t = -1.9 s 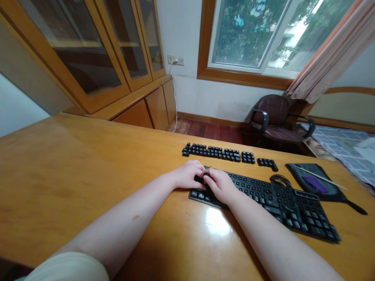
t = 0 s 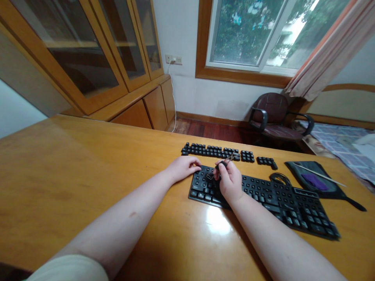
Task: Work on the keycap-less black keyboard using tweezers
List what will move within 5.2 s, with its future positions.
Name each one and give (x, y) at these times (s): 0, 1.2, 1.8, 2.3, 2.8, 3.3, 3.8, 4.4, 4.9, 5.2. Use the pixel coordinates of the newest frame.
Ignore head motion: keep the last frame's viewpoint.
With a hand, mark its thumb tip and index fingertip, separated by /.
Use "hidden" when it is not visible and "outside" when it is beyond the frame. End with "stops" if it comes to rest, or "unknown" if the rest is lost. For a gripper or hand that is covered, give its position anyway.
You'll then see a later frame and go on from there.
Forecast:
tweezer-style keycap puller: (221, 165) (220, 166) (219, 166) (219, 165) (219, 166) (219, 166) (218, 166) (217, 171) (214, 178) (215, 176)
black keycap: (200, 167) (190, 158) (190, 156) stops
left hand: (201, 169)/(200, 167) (190, 161)/(191, 160) (188, 158)/(189, 156) (189, 158)/(191, 156) (190, 158)/(191, 155) (190, 159)/(191, 154) (205, 191)/(213, 177) (212, 193)/(214, 183) (212, 192)/(211, 185) (212, 191)/(211, 186)
right hand: (221, 165)/(216, 165) (219, 166)/(215, 166) (218, 167)/(214, 166) (218, 167)/(214, 166) (217, 167)/(213, 167) (217, 167)/(213, 167) (216, 168)/(213, 173) (216, 172)/(216, 176) (210, 185)/(209, 188) (212, 180)/(207, 182)

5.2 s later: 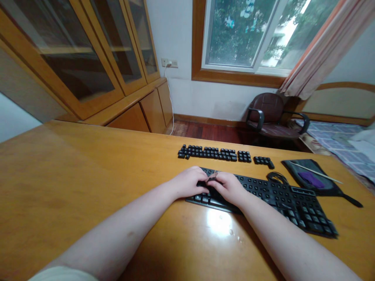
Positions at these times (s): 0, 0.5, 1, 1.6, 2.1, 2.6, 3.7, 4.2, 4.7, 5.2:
tweezer-style keycap puller: (212, 178) (214, 175) (221, 170) (223, 166) (224, 165) (225, 165) (229, 164) stops
black keycap: hidden hidden (208, 179) (208, 179) (208, 178) (207, 178) (192, 162) (191, 160) stops
left hand: (209, 193)/(209, 188) (210, 190)/(211, 188) (209, 187)/(210, 178) (208, 185)/(210, 178) (208, 183)/(210, 178) (206, 182)/(207, 180) (191, 165)/(192, 164) (190, 162)/(191, 160) (192, 164)/(195, 162) (189, 161)/(190, 154)
right hand: (209, 182)/(204, 185) (211, 179)/(211, 184) (217, 172)/(213, 175) (220, 167)/(217, 171) (221, 165)/(219, 169) (221, 165)/(219, 169) (226, 163)/(223, 167) stops

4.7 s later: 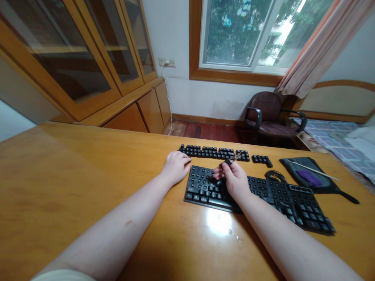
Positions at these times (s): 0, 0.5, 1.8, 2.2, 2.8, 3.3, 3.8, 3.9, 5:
tweezer-style keycap puller: (227, 163) (228, 163) (213, 178) (215, 174) (217, 171) (218, 171) (223, 166) (224, 166) (228, 165)
black keycap: hidden hidden hidden hidden hidden hidden (208, 180) (207, 178) (190, 165)
left hand: (191, 164)/(193, 162) (187, 161)/(188, 154) (212, 193)/(210, 191) (212, 192)/(213, 188) (212, 193)/(212, 187) (212, 193)/(211, 188) (208, 185)/(210, 180) (207, 182)/(208, 176) (189, 164)/(190, 164)
right hand: (223, 163)/(220, 168) (223, 163)/(220, 168) (210, 182)/(210, 188) (213, 176)/(214, 184) (214, 173)/(216, 183) (214, 173)/(216, 184) (222, 166)/(219, 172) (223, 165)/(220, 171) (226, 164)/(223, 171)

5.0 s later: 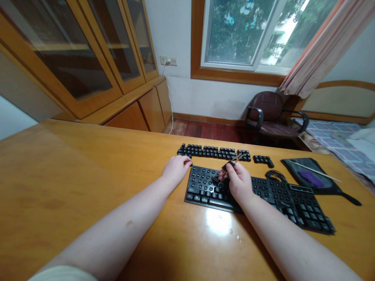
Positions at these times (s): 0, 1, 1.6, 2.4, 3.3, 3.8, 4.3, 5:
tweezer-style keycap puller: (230, 165) (229, 165) (228, 165) (221, 166) (216, 169) stops
black keycap: (191, 164) (193, 164) (198, 165) (199, 165) (202, 166) (200, 164) (198, 162) (195, 162)
left hand: (190, 163)/(191, 163) (191, 164)/(192, 163) (192, 167)/(199, 164) (197, 168)/(200, 166) (200, 172)/(204, 166) (201, 172)/(205, 167) (197, 167)/(198, 158) (200, 169)/(201, 164)
right hand: (227, 164)/(224, 171) (227, 165)/(223, 171) (226, 165)/(223, 172) (217, 168)/(215, 165) (211, 172)/(209, 165) (210, 173)/(207, 165) (213, 169)/(211, 164) (213, 170)/(211, 165)

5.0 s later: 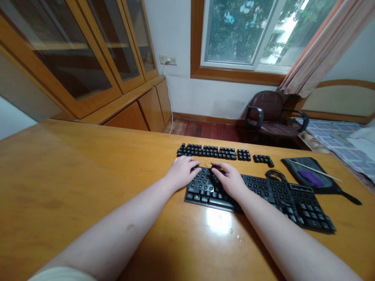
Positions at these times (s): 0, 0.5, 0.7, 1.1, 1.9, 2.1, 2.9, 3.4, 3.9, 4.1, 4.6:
left hand: (200, 169)/(201, 164) (195, 163)/(196, 161) (194, 160)/(192, 156) (195, 161)/(195, 155) (195, 161)/(197, 157) (197, 163)/(196, 159) (192, 164)/(195, 161) stops

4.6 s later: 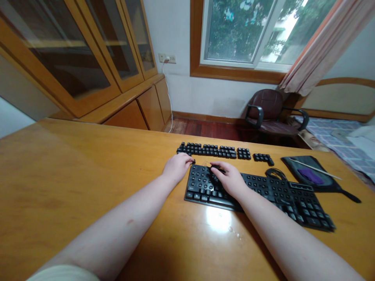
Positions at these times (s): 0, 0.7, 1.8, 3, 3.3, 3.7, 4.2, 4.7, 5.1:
black keyboard: (259, 195) (259, 195) (259, 195) (259, 195) (259, 195) (259, 195) (258, 196) (255, 197) (250, 197)
tweezer-style keycap puller: (216, 165) (216, 166) (216, 165) (216, 166) (216, 166) (217, 166) (222, 163) (221, 171) (216, 175)
left hand: (191, 162)/(193, 162) (192, 162)/(195, 160) (192, 161)/(193, 159) (193, 162)/(196, 157) (193, 162)/(196, 156) (197, 164)/(201, 162) (203, 174)/(203, 169) (200, 181)/(207, 170) (195, 180)/(207, 173)
right hand: (213, 169)/(210, 165) (213, 169)/(210, 164) (212, 169)/(210, 164) (212, 169)/(210, 164) (212, 169)/(210, 164) (213, 169)/(211, 164) (221, 163)/(217, 160) (221, 165)/(219, 170) (215, 170)/(214, 175)

